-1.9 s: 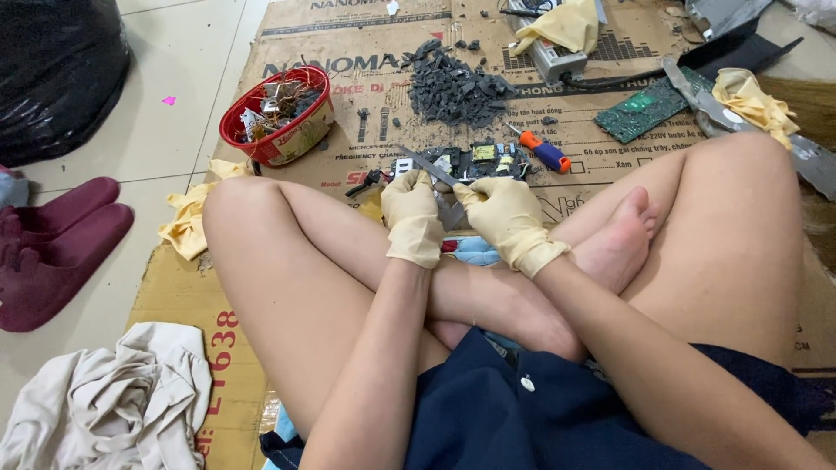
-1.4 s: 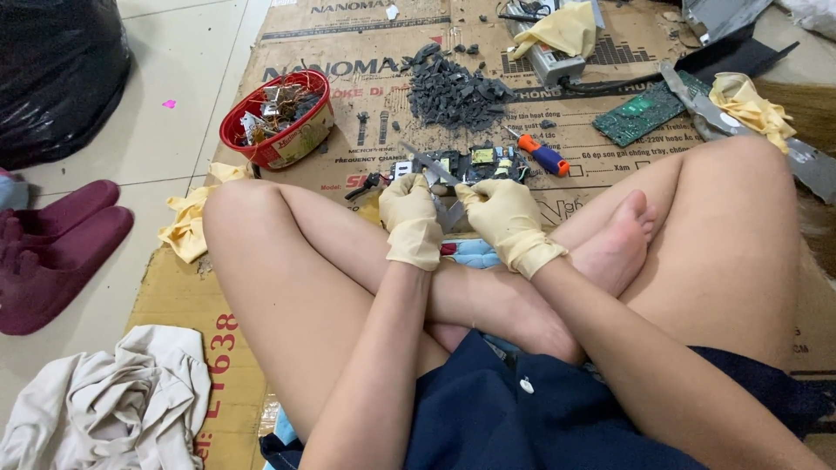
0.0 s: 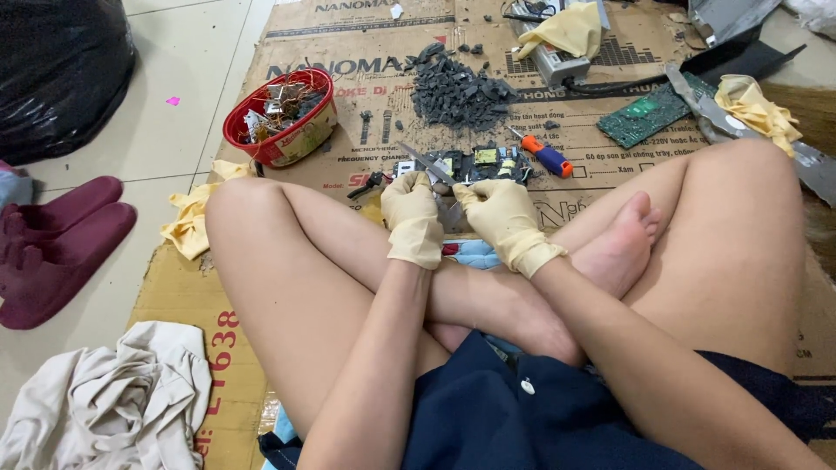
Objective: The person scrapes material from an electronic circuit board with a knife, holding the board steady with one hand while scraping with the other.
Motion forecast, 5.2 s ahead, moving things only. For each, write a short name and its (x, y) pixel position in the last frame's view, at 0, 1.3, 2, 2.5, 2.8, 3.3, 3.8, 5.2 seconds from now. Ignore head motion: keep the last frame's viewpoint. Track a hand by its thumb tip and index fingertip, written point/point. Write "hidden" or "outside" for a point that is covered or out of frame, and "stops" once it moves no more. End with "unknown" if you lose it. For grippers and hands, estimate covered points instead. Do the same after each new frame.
knife with yellow handle: (444, 178) (455, 166) (459, 162) (461, 172) (443, 190) (451, 174) (446, 183) (452, 171)
small silver metal plate: (449, 213) (450, 211) (456, 210) (458, 212) (449, 214) (450, 207) (450, 208) (446, 191)
right hand: (457, 192)/(461, 197) (470, 178)/(469, 148) (467, 183)/(464, 165) (474, 188)/(466, 171) (450, 202)/(445, 174) (466, 190)/(458, 169) (458, 195)/(455, 169) (462, 188)/(457, 171)

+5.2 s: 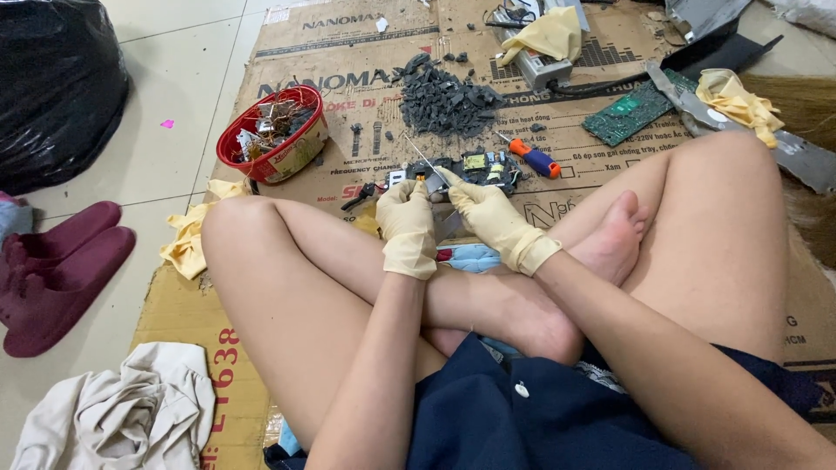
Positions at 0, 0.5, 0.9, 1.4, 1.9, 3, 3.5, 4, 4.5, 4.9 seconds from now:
knife with yellow handle: (440, 176) (437, 181) (441, 175) (438, 176) (446, 191) (437, 192) (457, 183) (502, 165) (515, 153) (499, 151)
small silver metal plate: (436, 196) (436, 197) (435, 196) (436, 195) (437, 190) (438, 214) (426, 182) (447, 183) (476, 197) (472, 207)
left hand: (424, 184)/(430, 184) (421, 185)/(427, 186) (423, 184)/(429, 185) (423, 185)/(427, 184) (425, 184)/(432, 183) (417, 187)/(421, 184) (420, 176)/(415, 170) (404, 160)/(402, 174) (472, 191)/(467, 201) (470, 176)/(470, 197)
right hand: (451, 192)/(445, 176) (449, 193)/(443, 174) (450, 189)/(445, 175) (450, 190)/(443, 170) (456, 194)/(450, 182) (455, 213)/(444, 171) (444, 198)/(454, 208) (483, 172)/(476, 190) (497, 162)/(504, 182) (483, 167)/(494, 183)

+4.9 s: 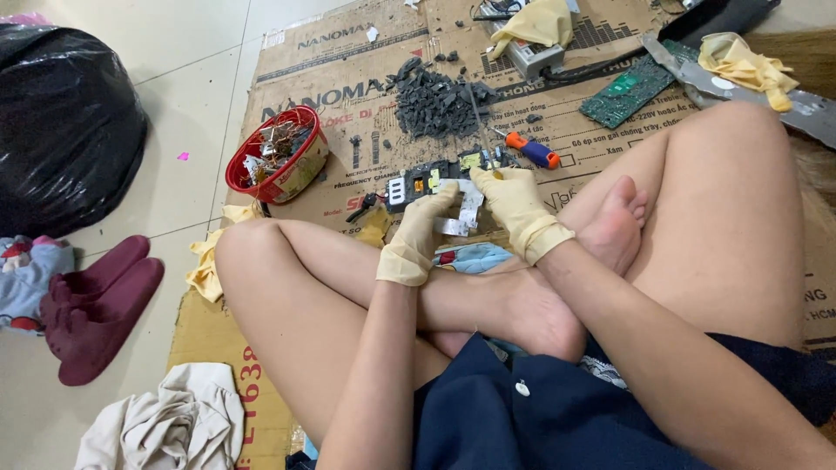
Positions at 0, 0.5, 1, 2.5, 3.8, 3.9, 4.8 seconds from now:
knife with yellow handle: (486, 150) (502, 151) (488, 166) (427, 193) stops
small silver metal plate: (464, 208) (458, 195) (443, 188) (403, 186) (412, 195) stops
left hand: (457, 178)/(460, 198) (479, 207)/(478, 218) (466, 202)/(467, 210) (424, 193)/(419, 189) (434, 209)/(435, 202) stops
right hand: (471, 167)/(485, 182) (482, 170)/(490, 192) (477, 171)/(482, 185) (441, 210)/(438, 181) (454, 211)/(441, 198) (458, 214)/(441, 196) (459, 210)/(438, 187)

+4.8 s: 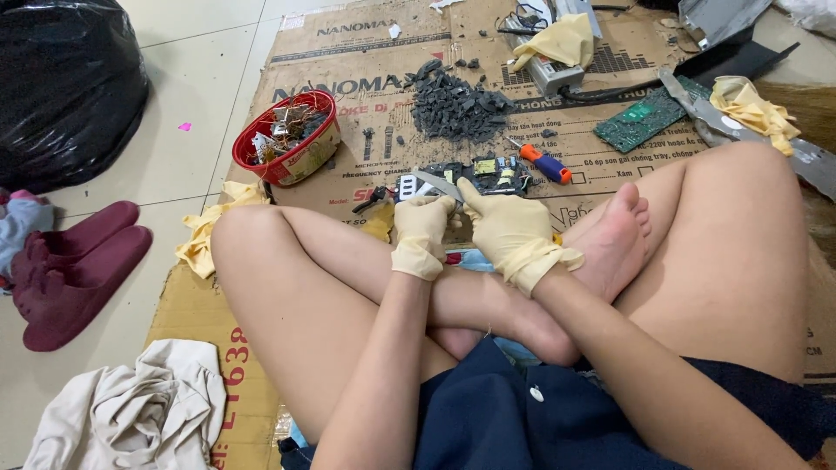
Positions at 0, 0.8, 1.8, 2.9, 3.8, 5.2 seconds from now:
knife with yellow handle: (449, 191) (463, 183) (480, 162) (503, 141) (490, 158) (466, 178)
small silver metal plate: (427, 192) (426, 181) (445, 178) (436, 188) (423, 185) (451, 196)
left hand: (449, 204)/(447, 199) (432, 191)/(430, 187) (454, 187)/(444, 184) (420, 184)/(416, 188) (406, 186)/(401, 184) (430, 180)/(438, 183)
right hand: (475, 210)/(456, 185) (474, 197)/(464, 172) (457, 189)/(473, 195) (507, 176)/(510, 154) (498, 174)/(483, 198) (473, 194)/(480, 212)

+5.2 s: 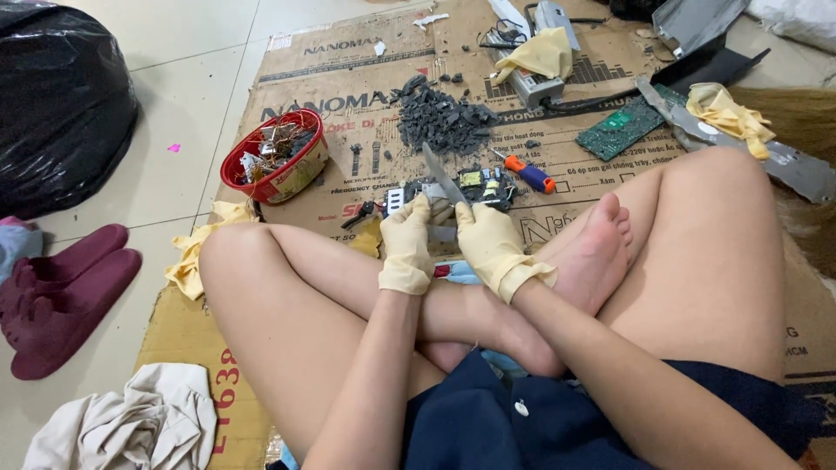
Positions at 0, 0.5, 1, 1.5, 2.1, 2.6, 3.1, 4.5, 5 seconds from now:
left hand: (417, 194)/(426, 196) (432, 189)/(434, 192) (434, 191)/(440, 199) (427, 191)/(436, 198) (428, 194)/(435, 200) (434, 191)/(442, 201) (430, 192)/(438, 201) stops
right hand: (459, 206)/(467, 223) (456, 206)/(461, 224) (457, 206)/(466, 221) (450, 207)/(456, 220) (450, 210)/(455, 222) (454, 208)/(456, 226) (452, 208)/(454, 221) (452, 206)/(451, 229) (445, 210)/(449, 225)

